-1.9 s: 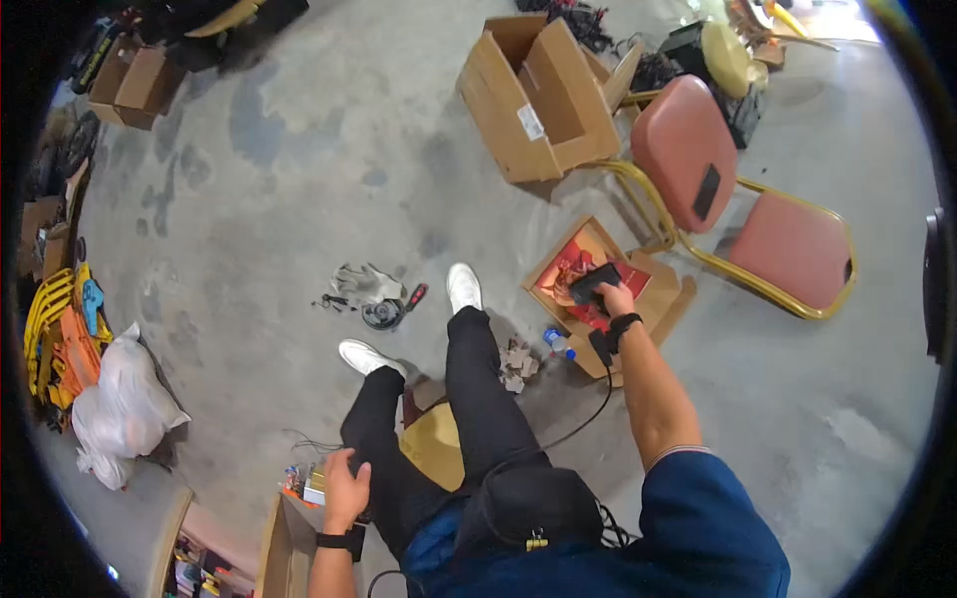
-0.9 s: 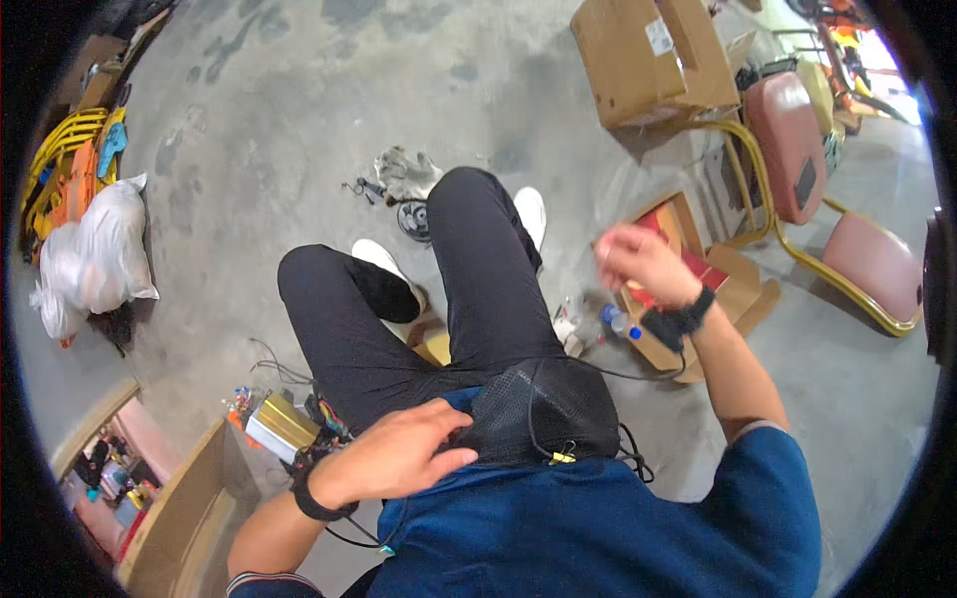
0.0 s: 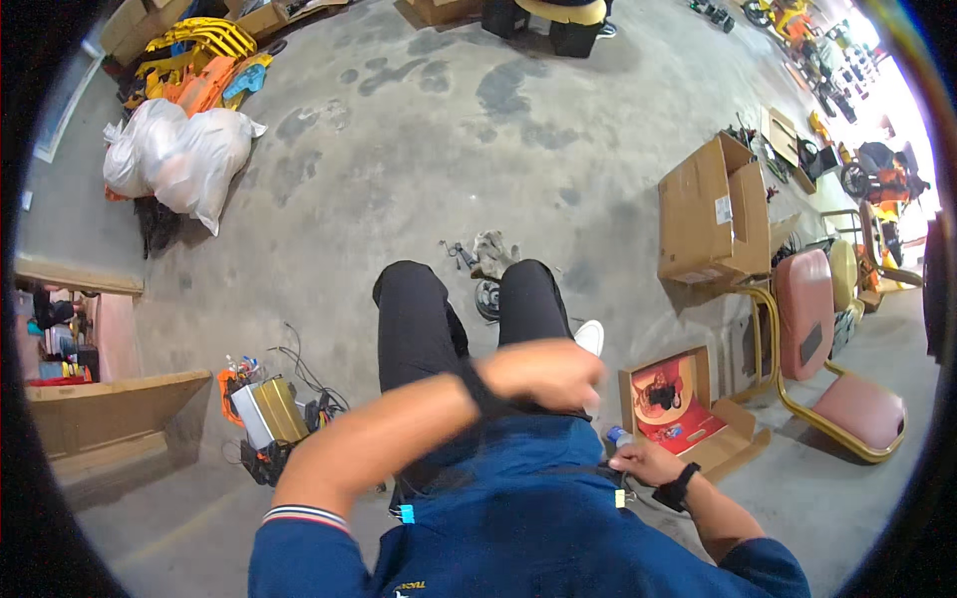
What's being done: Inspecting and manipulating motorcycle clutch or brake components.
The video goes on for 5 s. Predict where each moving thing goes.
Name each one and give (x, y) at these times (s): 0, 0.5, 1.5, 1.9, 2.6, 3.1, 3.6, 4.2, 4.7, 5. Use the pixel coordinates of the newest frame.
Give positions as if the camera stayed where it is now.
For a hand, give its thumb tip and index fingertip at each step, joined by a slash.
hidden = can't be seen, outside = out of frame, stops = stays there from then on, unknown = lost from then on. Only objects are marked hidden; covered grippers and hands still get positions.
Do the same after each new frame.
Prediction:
white knit work glove: (498, 251) (498, 251) (498, 251) (509, 290) (531, 218) (477, 303) (466, 351) (421, 350) (355, 337) (327, 330)
left hand: (586, 406)/(583, 390) (381, 312)/(387, 310) (387, 307)/(386, 298) (392, 303)/(392, 294) (330, 190)/(339, 184) (438, 244)/(442, 248) (417, 202)/(423, 205) outside/(263, 2) unknown
right hand: (610, 465)/(613, 468) (629, 408)/(629, 410) (537, 269)/(535, 282) (534, 305)/(531, 317) (538, 248)/(543, 238) (502, 311)/(493, 304) (468, 338)/(468, 337) (434, 378)/(428, 362) (261, 393)/(267, 359) (342, 364)/(336, 319)

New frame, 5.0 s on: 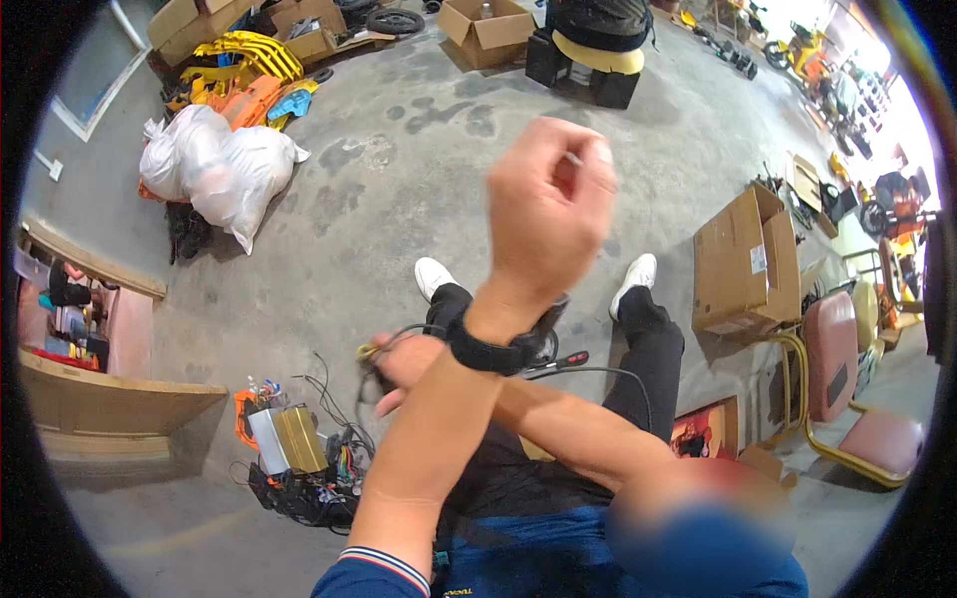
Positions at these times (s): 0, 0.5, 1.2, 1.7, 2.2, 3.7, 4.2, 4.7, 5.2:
white knit work glove: (369, 363) (590, 248) (558, 319) (529, 310) (581, 305) hidden hidden hidden hidden
left hand: (598, 127)/(596, 134) (541, 245)/(545, 251) (567, 324)/(562, 328) (561, 328)/(559, 327) (581, 336)/(570, 339) (587, 389)/(583, 385) (584, 392)/(581, 389) (594, 366)/(585, 354) (592, 364)/(592, 354)
right hand: (388, 400)/(384, 353) (586, 274)/(581, 268) (564, 345)/(565, 318) (576, 344)/(571, 340) (598, 298)/(589, 293) (543, 321)/(529, 312) (576, 290)/(563, 283) (557, 310)/(561, 315) (560, 349)/(563, 351)

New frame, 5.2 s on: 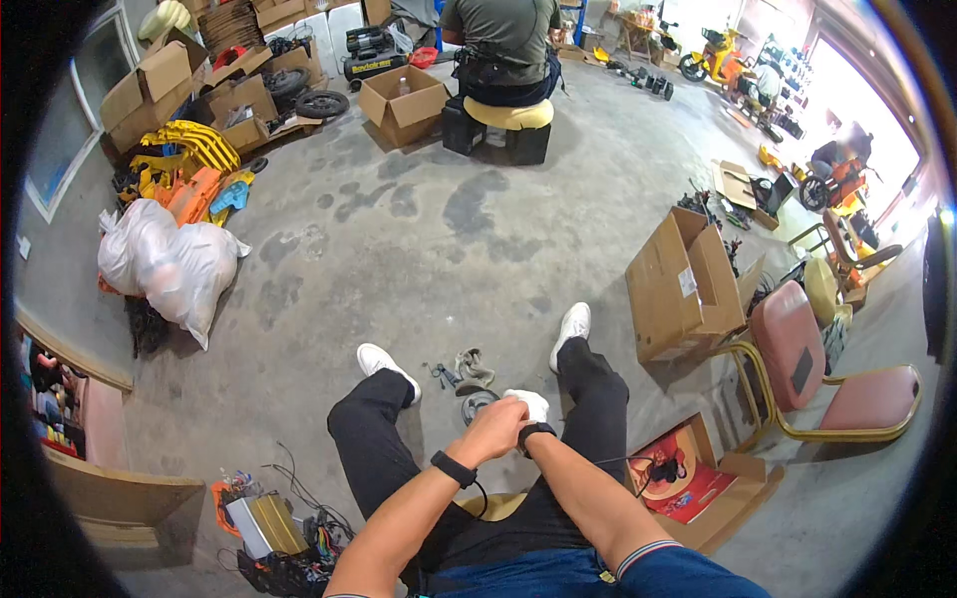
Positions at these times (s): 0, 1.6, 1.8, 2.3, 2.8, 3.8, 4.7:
white knit work glove: (473, 365) (473, 365) (473, 365) (473, 365) (473, 365) (471, 364) (547, 395)
screwdriver with red and black handle: hidden (517, 417) (517, 417) (513, 423) (507, 461) (497, 369) (566, 386)
left hand: (524, 424)/(523, 415) (435, 404)/(438, 400) (403, 392)/(406, 391) (428, 384)/(430, 384) (428, 380)/(432, 381) (428, 382)/(431, 382) (421, 375)/(425, 374)
right hand: (502, 411)/(506, 413) (519, 436)/(521, 430) (536, 433)/(539, 429) (524, 424)/(524, 422) (520, 458)/(520, 457) (495, 381)/(499, 374) (558, 395)/(565, 396)

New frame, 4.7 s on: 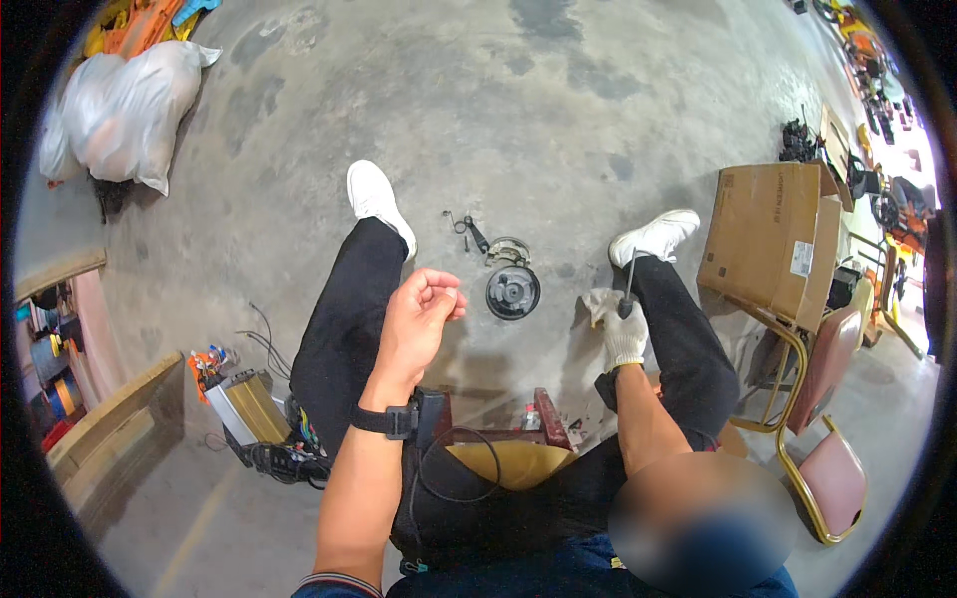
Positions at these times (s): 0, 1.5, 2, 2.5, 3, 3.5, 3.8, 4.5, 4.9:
white knit work glove: (601, 305) (453, 285) (488, 381) (540, 394) (543, 394) (591, 365) (531, 356) (518, 382) (545, 345)
screwdriver with red and black handle: (627, 300) (517, 342) stops
left hand: (453, 287)/(459, 283) (455, 310)/(442, 306) (478, 378)/(483, 390) (533, 406)/(520, 394) (545, 388)/(530, 369) (563, 383)/(556, 385) (537, 353)/(538, 346) (512, 418)/(522, 411) (475, 384)/(486, 363)
right hand: (612, 304)/(619, 307) (549, 302)/(541, 305) (488, 420)/(496, 372) (559, 422)/(553, 390) (566, 386)/(566, 361) (619, 370)/(612, 337) (555, 408)/(577, 377) (527, 393)/(534, 378) (525, 394)/(538, 387)

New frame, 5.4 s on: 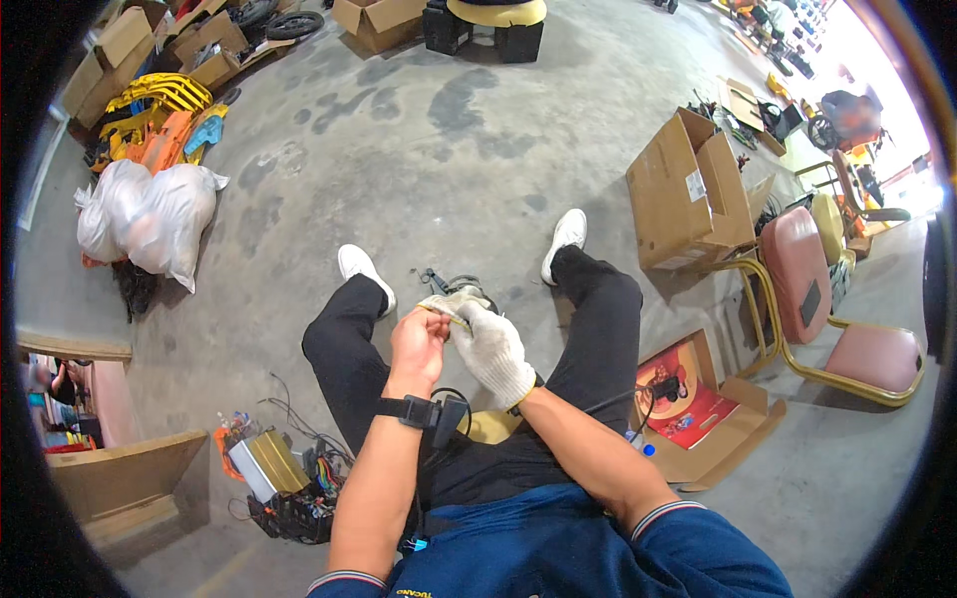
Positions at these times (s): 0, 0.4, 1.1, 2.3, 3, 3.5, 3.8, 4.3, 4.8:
white knit work glove: (452, 306) (448, 282) (424, 293) hidden hidden hidden hidden hidden hidden
left hand: (433, 312)/(436, 306) (440, 297)/(456, 295) (433, 276)/(456, 279) (377, 265)/(389, 254) (298, 257)/(340, 231) (312, 262)/(357, 243) (321, 259)/(361, 244) (344, 240)/(362, 232) (367, 243)/(383, 248)
right hand: (457, 322)/(458, 316) (431, 323)/(434, 316) (405, 338)/(402, 327) (383, 370)/(378, 359) (376, 326)/(361, 324) (378, 332)/(366, 338) (377, 327)/(368, 325) (387, 350)/(371, 343) (487, 296)/(501, 294)

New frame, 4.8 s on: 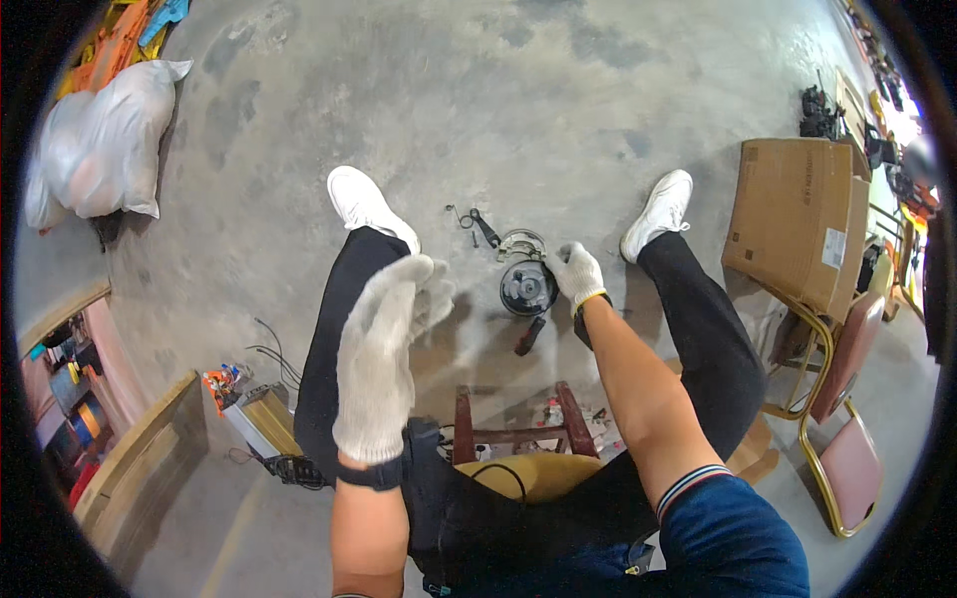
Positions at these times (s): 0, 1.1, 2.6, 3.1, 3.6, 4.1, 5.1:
curved metal brake shoe: (522, 247) (546, 264) (544, 447) (543, 446) (544, 436) (532, 421) (515, 404)
left hand: (396, 277)/(424, 263) (483, 304)/(482, 292) (540, 448)/(542, 405) (535, 440)/(539, 399) (537, 443)/(540, 404) (536, 432)/(527, 382) (517, 411)/(490, 360)
right hand: (547, 257)/(563, 253) (559, 266)/(556, 251) (568, 435)/(557, 413) (572, 432)/(557, 409) (571, 409)/(563, 392) (538, 423)/(540, 408) (554, 402)/(538, 394)

